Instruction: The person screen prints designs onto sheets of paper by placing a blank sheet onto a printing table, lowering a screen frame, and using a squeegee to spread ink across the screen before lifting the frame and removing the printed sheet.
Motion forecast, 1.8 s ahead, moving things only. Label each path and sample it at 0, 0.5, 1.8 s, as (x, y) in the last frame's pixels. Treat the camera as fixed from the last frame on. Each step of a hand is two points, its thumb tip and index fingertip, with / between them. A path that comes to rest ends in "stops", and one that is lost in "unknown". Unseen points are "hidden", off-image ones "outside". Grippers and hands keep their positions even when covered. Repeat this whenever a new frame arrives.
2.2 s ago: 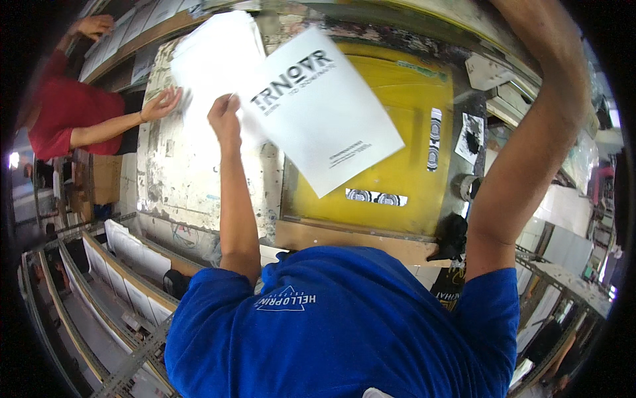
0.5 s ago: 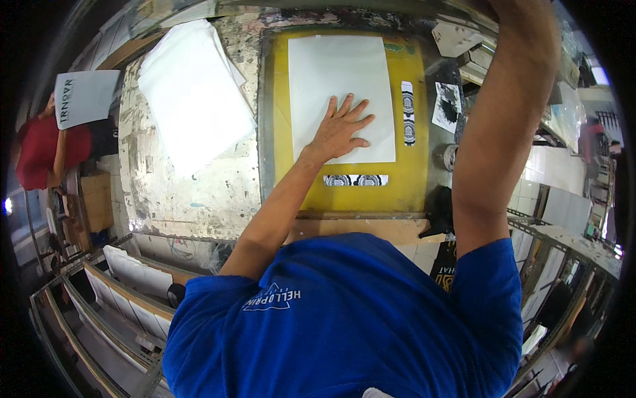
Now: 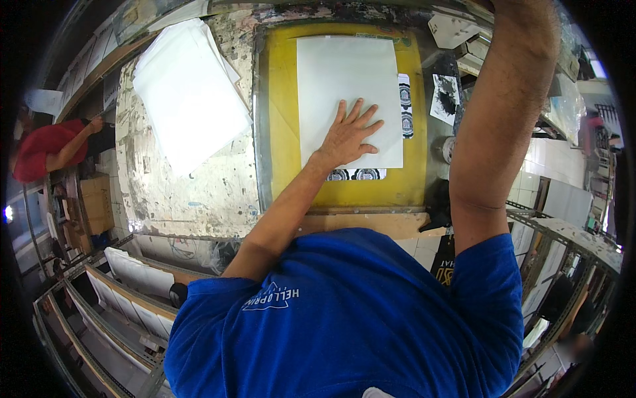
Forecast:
left hand: (376, 152)/(382, 123) (370, 138)/(350, 90) (303, 199)/(271, 170)

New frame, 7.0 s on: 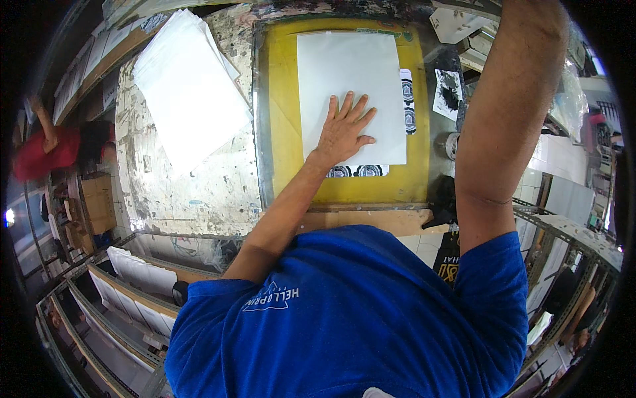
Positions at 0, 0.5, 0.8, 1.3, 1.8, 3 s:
ink-stained red squeegee: hidden hidden hidden (339, 122) (360, 142) (358, 11)
left hand: (374, 141)/(374, 110) (375, 140)/(375, 109) (372, 134)/(371, 100) (282, 168)/(243, 138) (301, 192)/(272, 164) (305, 196)/(268, 168)

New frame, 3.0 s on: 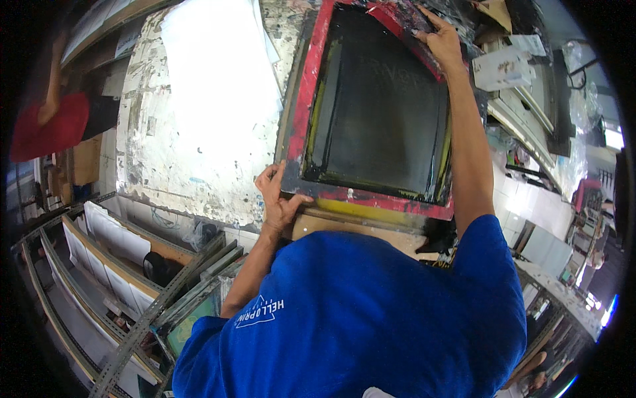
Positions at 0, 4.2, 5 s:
white paper sheet: (221, 72) (381, 114) (391, 126)
left hand: (313, 199)/(283, 163) (387, 163)/(396, 135) (378, 142)/(347, 84)
right hand: (415, 36)/(415, 10) outside (495, 9)/outside

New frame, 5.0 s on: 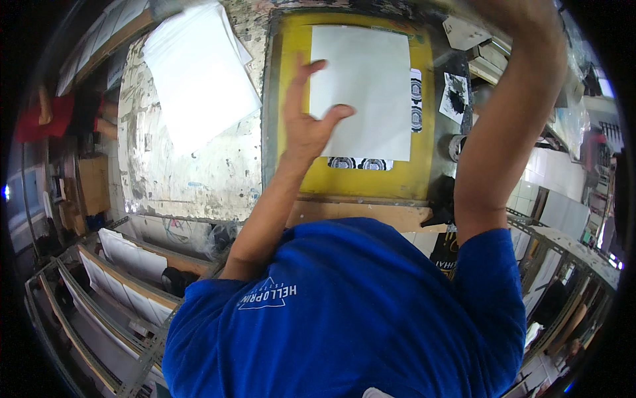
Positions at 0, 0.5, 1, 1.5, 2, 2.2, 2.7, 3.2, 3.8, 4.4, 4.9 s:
red screen printing frame: hidden (359, 89) (356, 85) (357, 82) (358, 83) (358, 82) (349, 33) outside outside outside outside
ink-stained red squeegee: hidden (371, 146) (368, 94) (367, 17) (367, 40) (374, 91) (369, 17) hidden hidden hidden hidden
white paper sheet: (361, 94) (361, 94) (361, 94) (361, 94) (361, 94) (361, 94) (361, 94) (364, 95) (288, 71) (180, 138) (83, 113)
left hand: (352, 112)/(311, 62) (299, 178)/(271, 145) (302, 182)/(278, 151) (303, 184)/(279, 154) (304, 183)/(275, 154) (301, 179)/(268, 150) (237, 82)/(206, 71) (319, 33)/(315, 26) (206, 75)/(205, 74) (166, 119)/(154, 121) (243, 83)/(238, 81)
right hand: outside (361, 146)/(348, 117) (361, 102)/(348, 70) (363, 20)/outside (360, 43)/(342, 27) (370, 95)/(348, 76) (403, 70)/outside unknown

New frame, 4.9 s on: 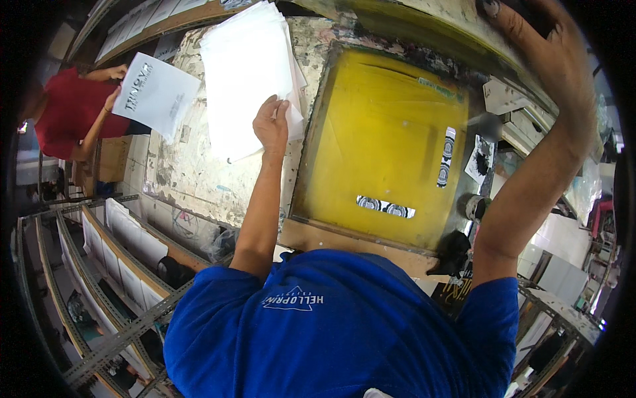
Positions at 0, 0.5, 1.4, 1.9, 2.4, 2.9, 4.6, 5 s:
red screen printing frame: (442, 25) hidden hidden hidden hidden (395, 138) (403, 133) (416, 110)
ink-stained red squeegee: hidden hidden hidden hidden hidden (397, 197) (414, 145) (430, 101)
white paper sheet: (250, 85) (367, 127) (400, 142) (403, 147) (409, 156) stops
left hand: (290, 106)/(285, 103) (382, 171)/(392, 148) (409, 195)/(423, 170) unknown

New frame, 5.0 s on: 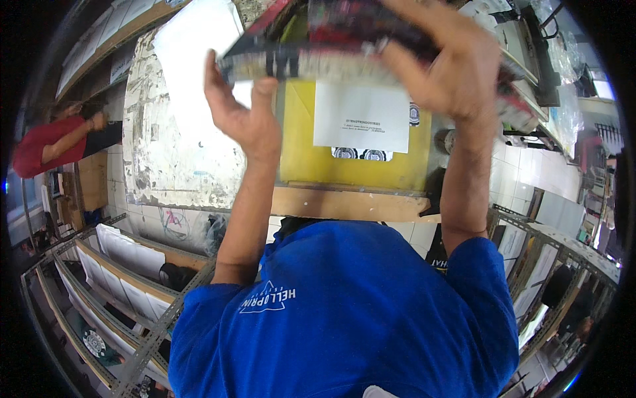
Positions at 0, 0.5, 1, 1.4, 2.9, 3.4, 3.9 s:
red screen printing frame: (363, 40) (360, 8) outside outside hidden hidden hidden
white paper sheet: (362, 109) (364, 92) (351, 85) (248, 99) (165, 8) hidden hidden
white paper sheet: (197, 60) (197, 60) (197, 60) (197, 60) (355, 79) (364, 89) (371, 89)
left hand: (271, 72)/(213, 55) (323, 34)/(315, 21) (292, 33)/(289, 32) (180, 98)/(181, 97) (372, 128)/(378, 106) (380, 141)/(389, 118) (354, 103)/(306, 54)

